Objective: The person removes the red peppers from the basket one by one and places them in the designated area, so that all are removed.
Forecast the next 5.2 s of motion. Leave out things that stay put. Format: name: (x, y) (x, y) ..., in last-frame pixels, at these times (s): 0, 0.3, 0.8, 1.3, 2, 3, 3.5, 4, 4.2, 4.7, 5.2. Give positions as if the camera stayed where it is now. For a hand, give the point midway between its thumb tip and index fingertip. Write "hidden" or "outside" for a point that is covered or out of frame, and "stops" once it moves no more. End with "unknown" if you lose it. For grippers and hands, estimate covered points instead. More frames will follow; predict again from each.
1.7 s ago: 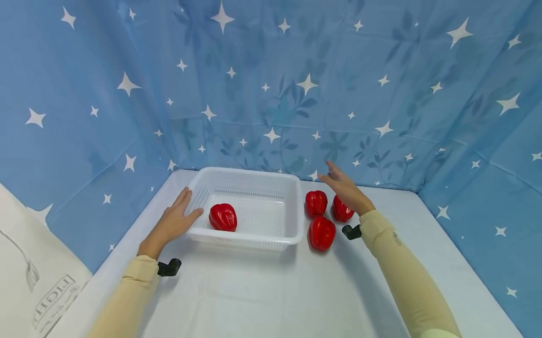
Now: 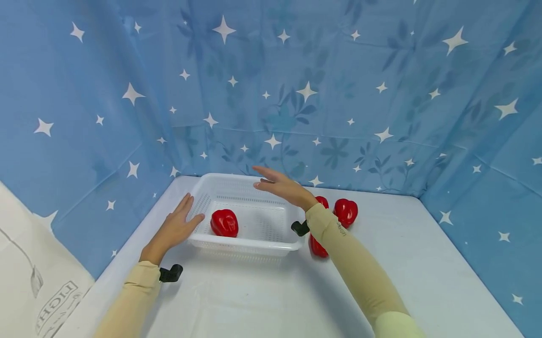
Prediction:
red bell pepper: (224, 223) (224, 223) (224, 223) (224, 223) (224, 223) (223, 227) (222, 226) (231, 219) (237, 214) (253, 204) (271, 200)
right hand: (258, 176) (243, 178) (227, 190) (222, 209) (226, 218) (226, 224) (224, 225) (234, 214) (241, 208) (259, 197) (278, 194)

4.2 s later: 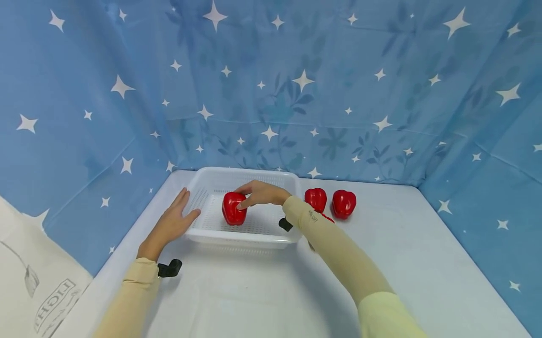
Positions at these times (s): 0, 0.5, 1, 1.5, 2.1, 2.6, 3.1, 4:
red bell pepper: (235, 208) (250, 198) (268, 194) (284, 197) (310, 197) (332, 203) (351, 216) hidden
right hand: (238, 203) (256, 191) (275, 188) (292, 190) (318, 191) (342, 198) (359, 211) unknown

